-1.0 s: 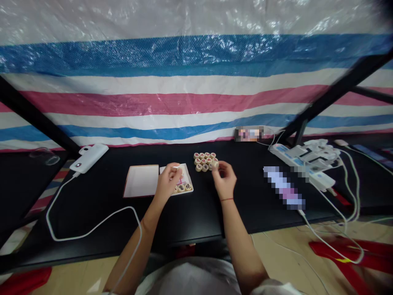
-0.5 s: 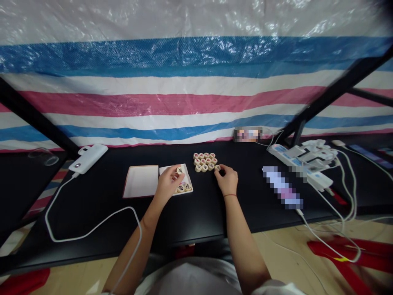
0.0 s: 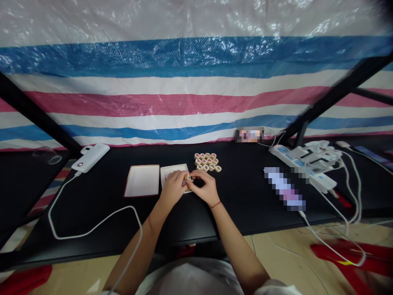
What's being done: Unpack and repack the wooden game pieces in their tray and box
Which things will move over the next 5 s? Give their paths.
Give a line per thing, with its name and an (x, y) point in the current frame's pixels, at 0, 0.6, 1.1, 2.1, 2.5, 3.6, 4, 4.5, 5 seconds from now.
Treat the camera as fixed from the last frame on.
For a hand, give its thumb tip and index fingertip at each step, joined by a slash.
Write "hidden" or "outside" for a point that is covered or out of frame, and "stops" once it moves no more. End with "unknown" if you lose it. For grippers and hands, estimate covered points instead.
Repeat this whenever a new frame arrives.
round wooden game piece: (189, 176) (222, 169) (219, 167) stops
round wooden game piece: hidden hidden hidden hidden hidden (187, 183) (203, 175) (199, 175) (200, 174)
left hand: (188, 180)/(189, 176) (188, 179)/(186, 164) (185, 178)/(185, 164) (169, 188)/(168, 188) (166, 181)/(167, 178) (186, 184)/(188, 178) (175, 192)/(171, 178) (164, 193)/(162, 186) (169, 195)/(166, 196)
right hand: (189, 181)/(189, 178) (220, 169)/(222, 167) (217, 171)/(219, 166) (184, 176)/(186, 182) (184, 179)/(184, 174) (184, 186)/(186, 180) (203, 177)/(203, 171) (200, 177)/(199, 174) (198, 177)/(197, 174)

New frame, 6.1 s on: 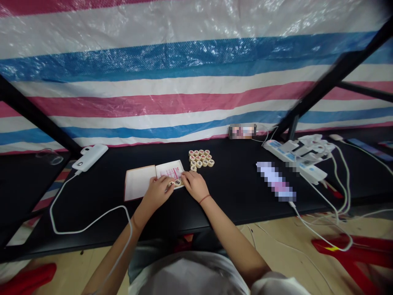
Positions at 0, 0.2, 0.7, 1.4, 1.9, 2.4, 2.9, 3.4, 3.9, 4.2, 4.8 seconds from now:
round wooden game piece: (170, 184) (169, 179) (204, 169) (193, 171) stops
round wooden game piece: hidden hidden (168, 168) (189, 169) (201, 170) (200, 169) (200, 168) (200, 168) (200, 168) hidden hidden
round wooden game piece: (177, 182) (177, 182) (177, 182) (177, 182) (177, 182) (177, 182) (180, 181) (183, 179) (209, 170) (199, 169) (200, 169)
round wooden game piece: hidden hidden hidden hidden hidden hidden hidden (177, 173) (171, 163) (184, 171) (207, 169)
left hand: (173, 184)/(175, 183) (172, 179)/(174, 176) (174, 165)/(175, 163) (188, 178)/(189, 171) (194, 173)/(192, 165) (183, 166)/(181, 161) (178, 179)/(178, 183) (182, 175)/(181, 174) (176, 165)/(174, 159) (187, 174)/(186, 167) (184, 178)/(186, 172)
right hand: (182, 176)/(181, 177) (183, 176)/(181, 172) (203, 171)/(203, 164) (194, 174)/(194, 171) (201, 172)/(202, 170) (193, 175)/(195, 170) (179, 187)/(182, 179) (181, 182)/(182, 173) (208, 172)/(209, 167) (198, 173)/(198, 170) (207, 172)/(209, 168)

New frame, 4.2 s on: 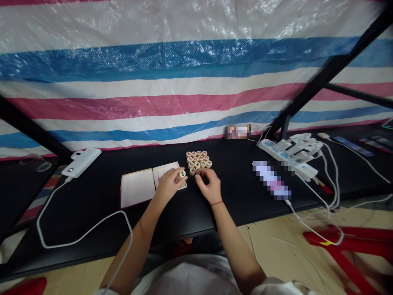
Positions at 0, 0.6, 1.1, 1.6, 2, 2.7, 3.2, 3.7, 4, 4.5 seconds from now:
white box tray: (169, 178) (169, 178) (169, 178) (169, 178) (169, 178) (169, 178) (169, 178) (165, 178) (165, 170) (165, 170)
round wooden game piece: (182, 174) (205, 170) (205, 169) (205, 169) (205, 169) hidden hidden hidden hidden hidden
round wooden game piece: (182, 183) (182, 183) (182, 183) (184, 181) (213, 168) (209, 171) hidden hidden hidden hidden
round wooden game piece: hidden hidden hidden hidden (171, 171) (190, 180) (211, 170) stops
left hand: (185, 177)/(185, 169) (183, 180)/(184, 175) (178, 178)/(179, 178) (183, 180)/(183, 181) (178, 169)/(178, 166) (189, 183)/(192, 177) (177, 181)/(180, 176) (163, 194)/(162, 188) (163, 189)/(160, 189) (162, 189)/(161, 190)
right hand: (197, 175)/(197, 172) (206, 173)/(207, 169) (202, 173)/(203, 168) (184, 186)/(183, 178) (211, 171)/(213, 165) (191, 180)/(191, 176) (209, 172)/(211, 170) (184, 183)/(183, 178) (176, 175)/(174, 172) (170, 171)/(170, 171)

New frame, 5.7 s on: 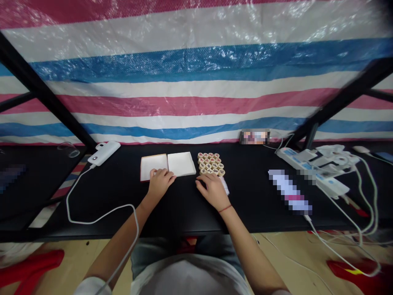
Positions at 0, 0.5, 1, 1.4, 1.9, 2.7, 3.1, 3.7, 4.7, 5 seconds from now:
white box tray: (181, 164) (181, 164) (181, 164) (181, 164) (181, 164) (181, 164) (181, 162) (185, 180) stops
folded red-lined game sheet: (220, 186) (220, 186) (220, 186) (220, 186) (220, 186) (220, 186) (220, 186) (213, 185) (183, 178) (183, 178)
left hand: (174, 176)/(171, 177) (174, 176)/(172, 172) (176, 184)/(175, 188) (178, 181)/(174, 187) (178, 180)/(174, 187) (178, 181)/(174, 188) (178, 178)/(182, 173) (180, 194)/(184, 190) (178, 194)/(175, 192) (164, 180)/(164, 173)
right hand: (197, 181)/(196, 181) (178, 184)/(181, 187) (182, 181)/(185, 188) (182, 180)/(187, 189) (182, 181)/(187, 189) (182, 181)/(187, 190) (196, 181)/(198, 190) (215, 188)/(213, 189) (192, 162)/(189, 159) (197, 156)/(198, 155)

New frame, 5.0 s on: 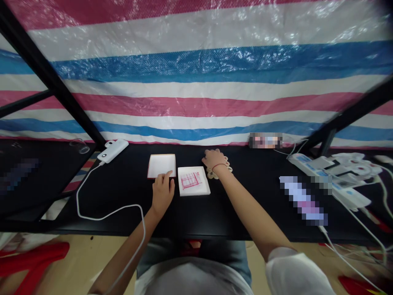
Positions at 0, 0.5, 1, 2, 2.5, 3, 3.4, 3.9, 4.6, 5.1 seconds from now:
red-edged box lid: (162, 166) (163, 155) stops
round wooden game piece: hidden (201, 159) (186, 168) (183, 170) (183, 171) hidden hidden hidden hidden hidden
round wooden game piece: hidden hidden (213, 157) (217, 155) (203, 162) (188, 170) (187, 172) (184, 172) hidden hidden
round wooden game piece: hidden hidden hidden hidden hidden (219, 157) (219, 157) (219, 157) (217, 156) (200, 162)
left hand: (172, 180)/(172, 173) (172, 165)/(173, 162) (181, 173)/(182, 164) (185, 174)/(186, 169) (182, 174)/(186, 168) (187, 178)/(189, 165) (191, 175)/(190, 168) (188, 175)/(190, 165) (191, 175)/(192, 163) (197, 170)/(201, 162)
right hand: (205, 158)/(206, 157) (198, 160)/(195, 154) (188, 171)/(185, 165) (212, 154)/(211, 152) (212, 159)/(211, 156) (191, 176)/(186, 173) (196, 172)/(191, 169) (192, 174)/(187, 172) (215, 159)/(216, 157) (196, 167)/(197, 161)

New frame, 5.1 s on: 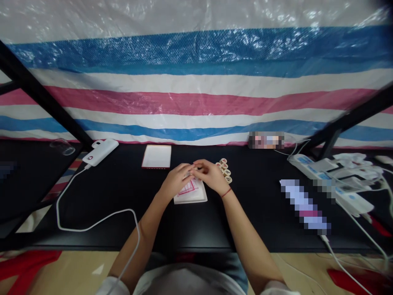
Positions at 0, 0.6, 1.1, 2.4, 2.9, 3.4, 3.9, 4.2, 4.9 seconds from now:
round wooden game piece: (195, 167) (202, 168) (189, 174) hidden hidden hidden hidden hidden hidden
round wooden game piece: hidden hidden hidden (199, 168) (191, 175) (195, 174) (190, 175) stops
round wooden game piece: hidden hidden hidden hidden (211, 161) (208, 168) (195, 174) stops
left hand: (192, 175)/(196, 167) (191, 180)/(191, 180) (186, 181)/(191, 169) (199, 173)/(203, 166) (192, 177)/(196, 176) (194, 178)/(196, 178) (188, 179)/(193, 172) (190, 176)/(194, 169) (189, 172)/(191, 164)
right hand: (190, 173)/(192, 165) (201, 171)/(200, 167) (191, 179)/(190, 178) (199, 168)/(202, 158) (210, 163)/(212, 159) (206, 169)/(205, 166) (198, 179)/(196, 179) (205, 163)/(202, 159) (200, 164)/(200, 161)

